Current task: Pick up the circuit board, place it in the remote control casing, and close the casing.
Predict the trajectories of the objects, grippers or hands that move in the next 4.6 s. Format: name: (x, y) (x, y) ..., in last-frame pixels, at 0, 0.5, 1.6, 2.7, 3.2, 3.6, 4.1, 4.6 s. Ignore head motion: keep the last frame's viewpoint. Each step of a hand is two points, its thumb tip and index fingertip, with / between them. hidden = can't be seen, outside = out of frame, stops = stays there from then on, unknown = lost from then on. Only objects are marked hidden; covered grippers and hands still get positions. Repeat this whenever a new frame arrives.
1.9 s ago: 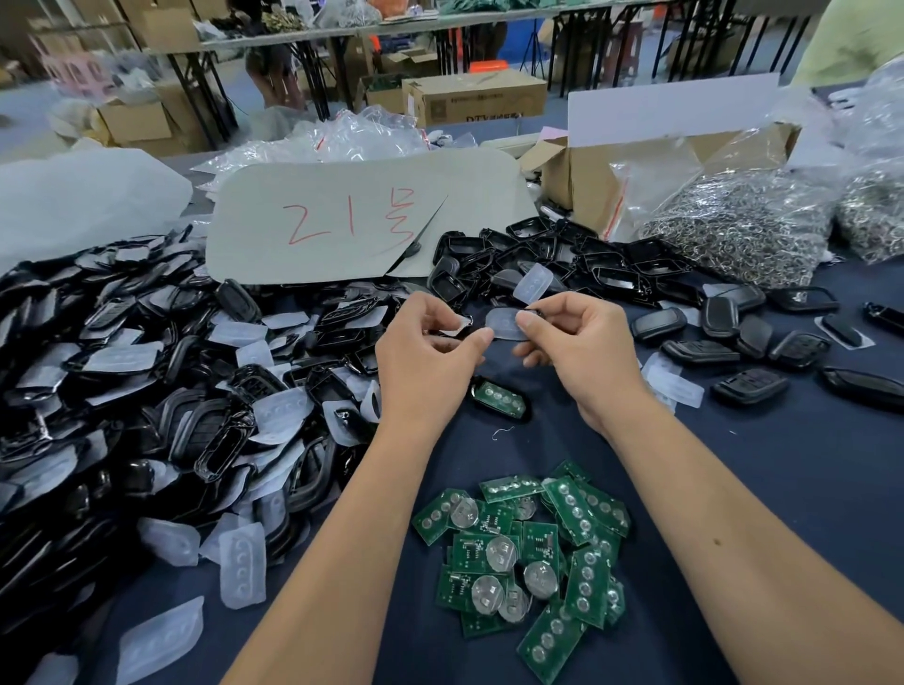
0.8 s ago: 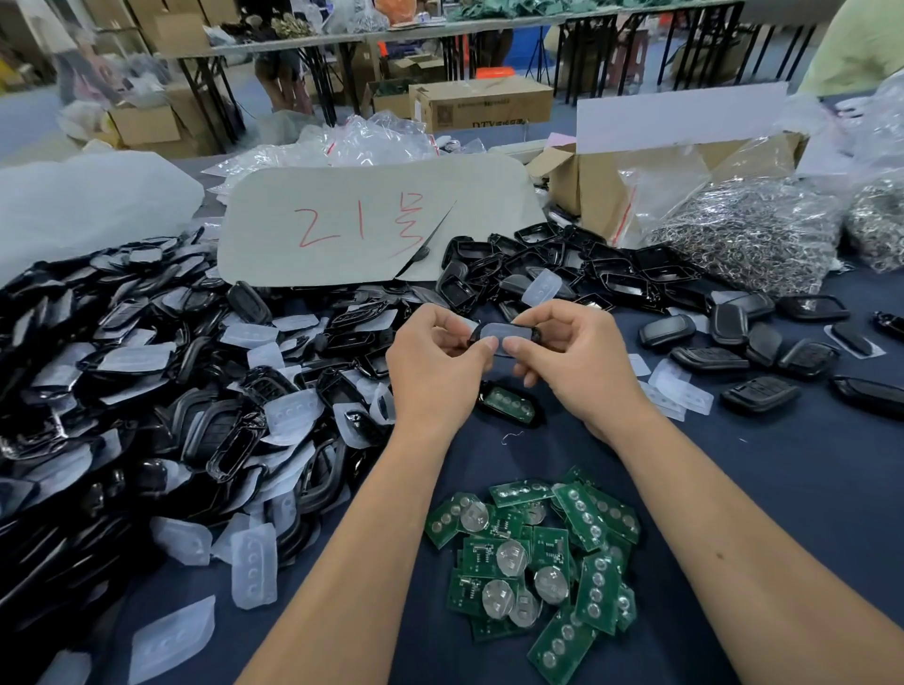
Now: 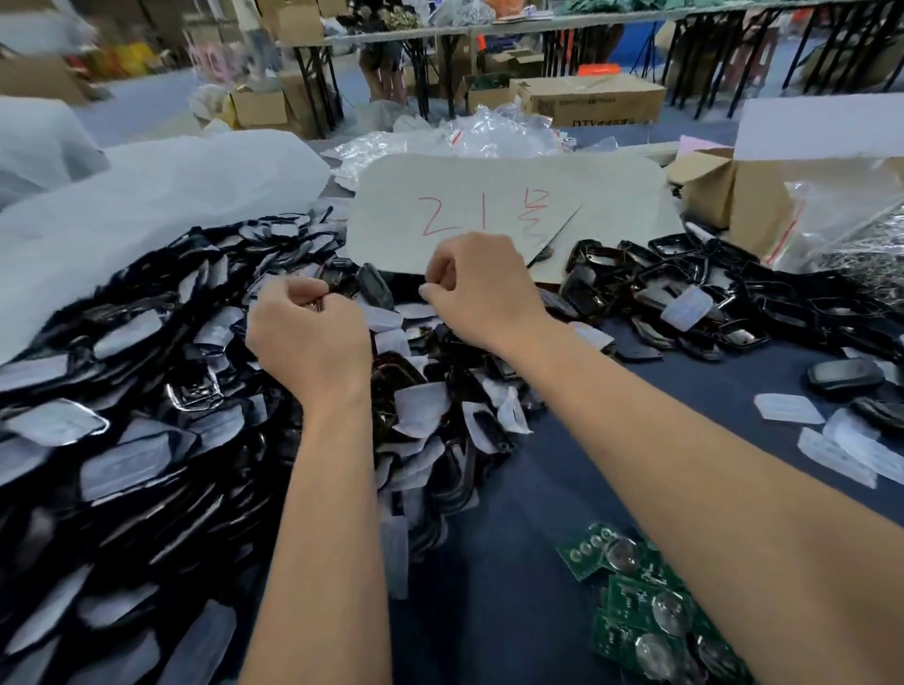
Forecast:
black remote button cover: (374, 287) (367, 282) (475, 254) (679, 350) (672, 348) (675, 346) (677, 356) (660, 350)
left hand: (318, 309)/(323, 285) (302, 323)/(301, 296) (409, 265)/(412, 269) (665, 356)/(671, 355) (666, 372)/(659, 363) (664, 369)/(660, 364) (655, 369)/(652, 369) (640, 358)/(647, 356)
right hand: (432, 284)/(434, 284) (368, 289)/(389, 283) (469, 271)/(482, 258) (682, 341)/(674, 350) (668, 351)/(674, 338) (683, 338)/(677, 344) (685, 332)/(690, 361) (687, 316)/(661, 357)

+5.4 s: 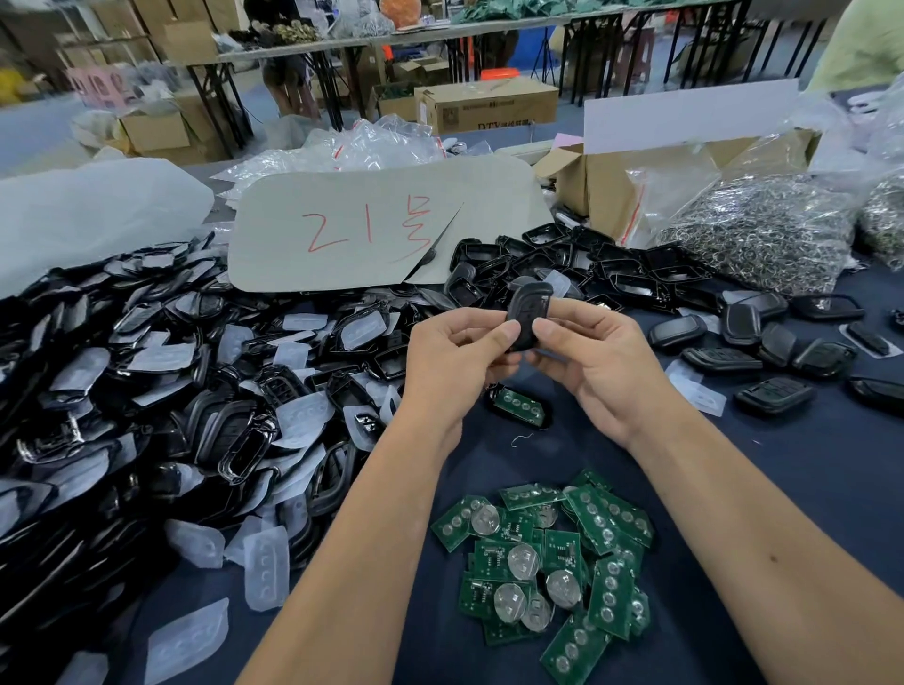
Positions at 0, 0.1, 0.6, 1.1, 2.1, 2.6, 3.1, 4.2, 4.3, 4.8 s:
translucent silicone button pad: hidden hidden (507, 334) (519, 339) (522, 344) (505, 350) (483, 342) hidden hidden (567, 310)
black remote button cover: (527, 314) (528, 317) (504, 343) (519, 339) (522, 344) (505, 347) (483, 347) (524, 321) (520, 320) (567, 315)
black remote casing with fitted circuit board: (518, 407) (518, 407) (518, 407) (518, 407) (518, 407) (518, 407) (518, 407) (518, 407) (518, 407) (533, 393)
left hand: (511, 330)/(512, 325) (513, 333)/(514, 327) (502, 343)/(497, 334) (518, 344)/(517, 333) (498, 341)/(519, 337) (496, 355)/(494, 345) (470, 327)/(479, 336) (510, 333)/(514, 331) (507, 334)/(512, 333) (547, 395)/(505, 371)
right hand: (539, 326)/(529, 311) (533, 331)/(530, 313) (563, 311)/(546, 297) (535, 325)/(534, 332) (535, 331)/(532, 330) (521, 342)/(511, 328) (497, 354)/(498, 342) (542, 325)/(540, 304) (523, 323)/(530, 310) (587, 299)/(558, 298)

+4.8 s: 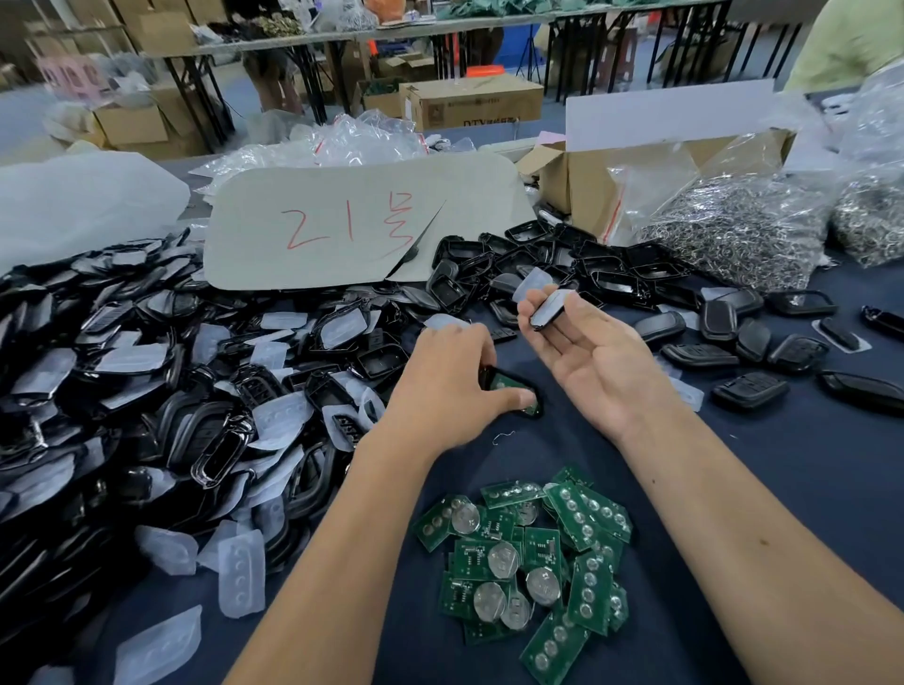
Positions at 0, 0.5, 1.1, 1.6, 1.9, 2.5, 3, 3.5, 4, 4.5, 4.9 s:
translucent silicone button pad: (548, 308) (529, 319) (512, 333) (504, 340) hidden hidden hidden hidden hidden hidden hidden
black remote button cover: (548, 312) (529, 323) (514, 335) (507, 340) (502, 337) (503, 335) (503, 348) (504, 338) stops
black remote casing with fitted circuit board: (511, 391) (466, 322) (470, 338) (477, 336) (491, 339) (496, 338) (499, 349) (503, 340) stops
left hand: (529, 392)/(487, 369) (468, 315)/(465, 324) (472, 344)/(488, 340) (476, 337)/(470, 336) (495, 343)/(491, 337) (501, 361)/(501, 344) (503, 370)/(506, 344) (494, 359)/(492, 341) (488, 353)/(492, 313) (490, 351)/(495, 329) (488, 356)/(486, 333)
right hand: (568, 297)/(539, 295) (548, 309)/(515, 302) (525, 324)/(500, 315) (512, 332)/(502, 324) (502, 337)/(500, 326) (485, 330)/(509, 338) (510, 334)/(499, 324) (521, 332)/(512, 321) (517, 338)/(511, 323) (519, 332)/(510, 328) (518, 342)/(508, 327)

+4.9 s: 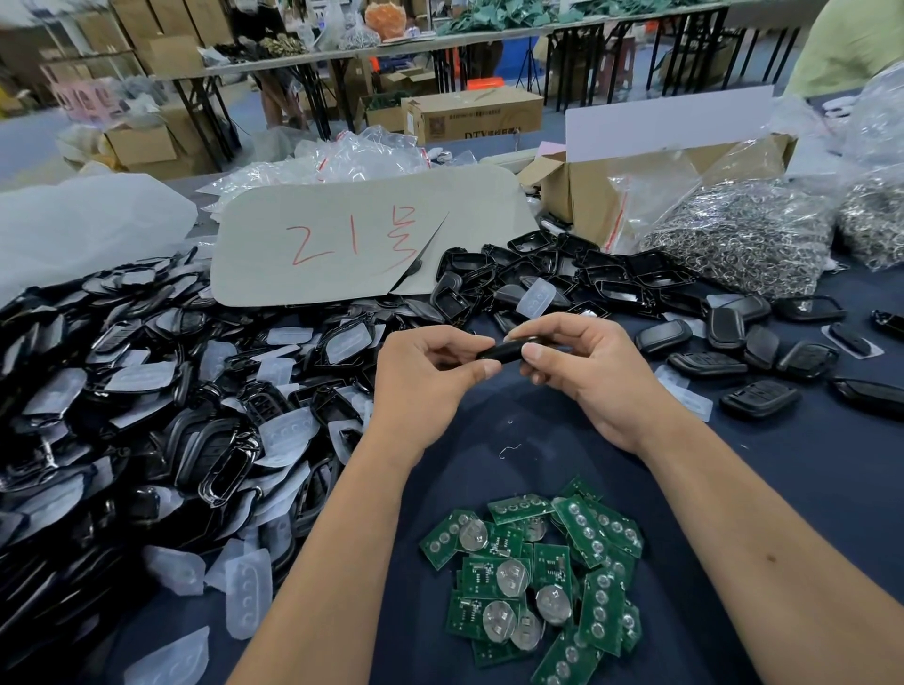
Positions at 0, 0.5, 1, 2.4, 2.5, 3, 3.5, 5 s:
black remote button cover: (510, 347) (512, 352) (504, 362) (491, 347) (494, 347) (501, 351) (520, 360) (778, 368)
black remote casing with fitted circuit board: (510, 352) (512, 356) (504, 366) (491, 352) (494, 351) (501, 356) (520, 364) (778, 372)
left hand: (494, 369)/(491, 346) (484, 375)/(490, 351) (494, 382)/(493, 353) (511, 370)/(492, 349) (513, 368)/(494, 348) (481, 349)/(469, 337) (491, 354)/(481, 359) (518, 312)/(537, 328)
right hand: (523, 353)/(512, 339) (511, 368)/(514, 347) (496, 379)/(497, 359) (514, 329)/(533, 368) (515, 327)/(534, 366) (521, 335)/(518, 359) (505, 372)/(504, 337) (536, 356)/(526, 333)

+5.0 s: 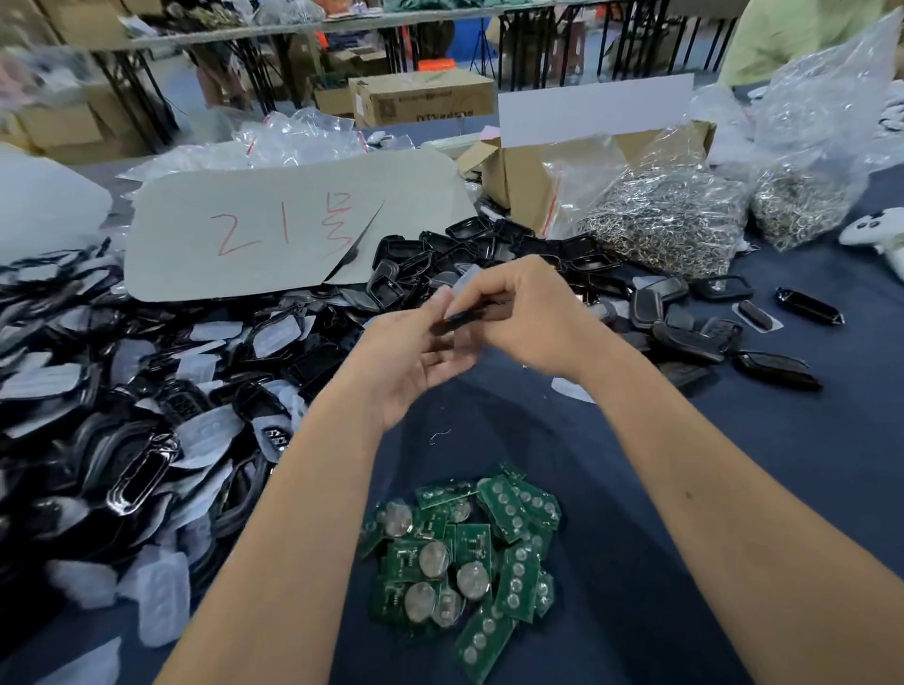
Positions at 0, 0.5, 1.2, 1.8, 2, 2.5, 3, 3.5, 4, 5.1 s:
black remote back casing: (460, 319) (397, 355) (407, 347) (416, 347) (413, 351) (418, 349) (417, 353) (416, 347) (351, 311) (214, 308)
green circuit board: (444, 493) (443, 495) (431, 342) (424, 340) (420, 344) (422, 351) (419, 354) (417, 351) (356, 311) (217, 309)
left hand: (445, 298)/(465, 314) (378, 341)/(379, 342) (382, 353)/(401, 342) (393, 351)/(407, 340) (396, 350)/(408, 343) (407, 351)/(403, 345) (411, 358)/(404, 351) (407, 356)/(403, 347) (345, 313)/(333, 301) (201, 287)/(191, 272)
right hand: (464, 342)/(449, 320) (452, 503)/(452, 476) (441, 332)/(434, 320) (439, 325)/(443, 326) (434, 328)/(440, 331) (430, 338)/(441, 344) (426, 342)/(441, 346) (420, 342)/(443, 332) (377, 312)/(384, 303) (257, 269)/(246, 262)

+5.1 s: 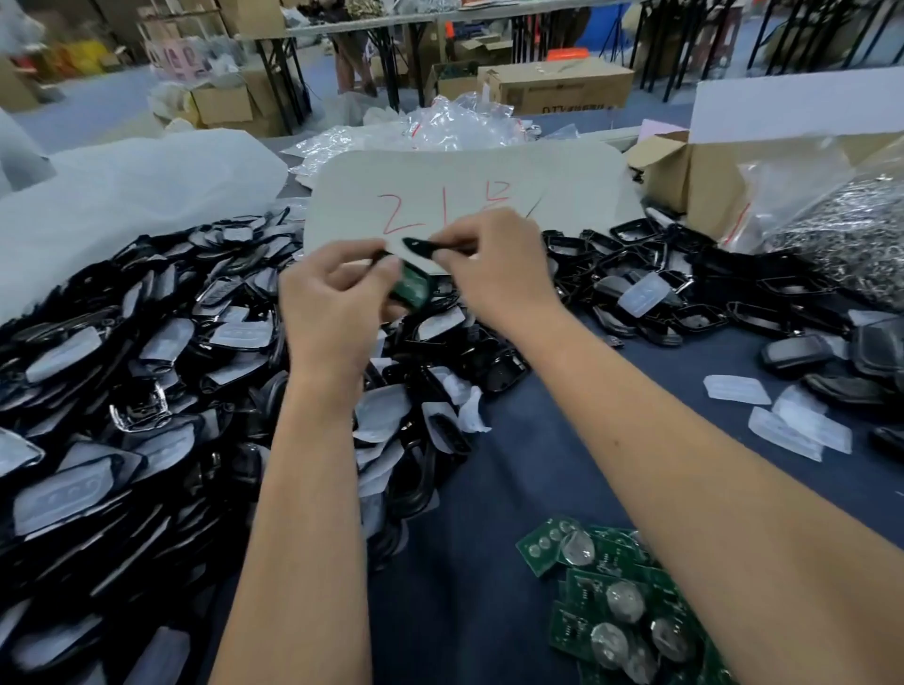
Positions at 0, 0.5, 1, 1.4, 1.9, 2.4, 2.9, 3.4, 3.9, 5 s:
black remote back casing: (408, 287) (632, 417) (632, 417) (632, 417) (632, 417) (632, 417) (632, 417) (596, 360) (582, 344) (607, 348)
green circuit board: (410, 288) (632, 417) (632, 417) (632, 417) (632, 417) (632, 417) (632, 417) (598, 362) (582, 344) (605, 343)
black remote button cover with silicone pad: (422, 249) (645, 306) (627, 331) (630, 340) (605, 323) (607, 333) (664, 324) (668, 320) (632, 343) (624, 352)
left hand: (395, 264)/(389, 248) (621, 353)/(617, 351) (611, 340)/(624, 337) (613, 349)/(621, 344) (594, 336)/(593, 336) (615, 355)/(597, 360) (628, 367)/(611, 368) (599, 350)/(581, 335) (575, 344)/(561, 320) (596, 359)/(596, 347)
right hand: (438, 252)/(428, 243) (644, 319)/(653, 305) (648, 333)/(631, 310) (654, 337)/(638, 306) (602, 361)/(620, 304) (604, 365)/(602, 294) (652, 318)/(672, 292) (672, 320)/(658, 293) (652, 333)/(626, 312) (619, 343)/(623, 325)

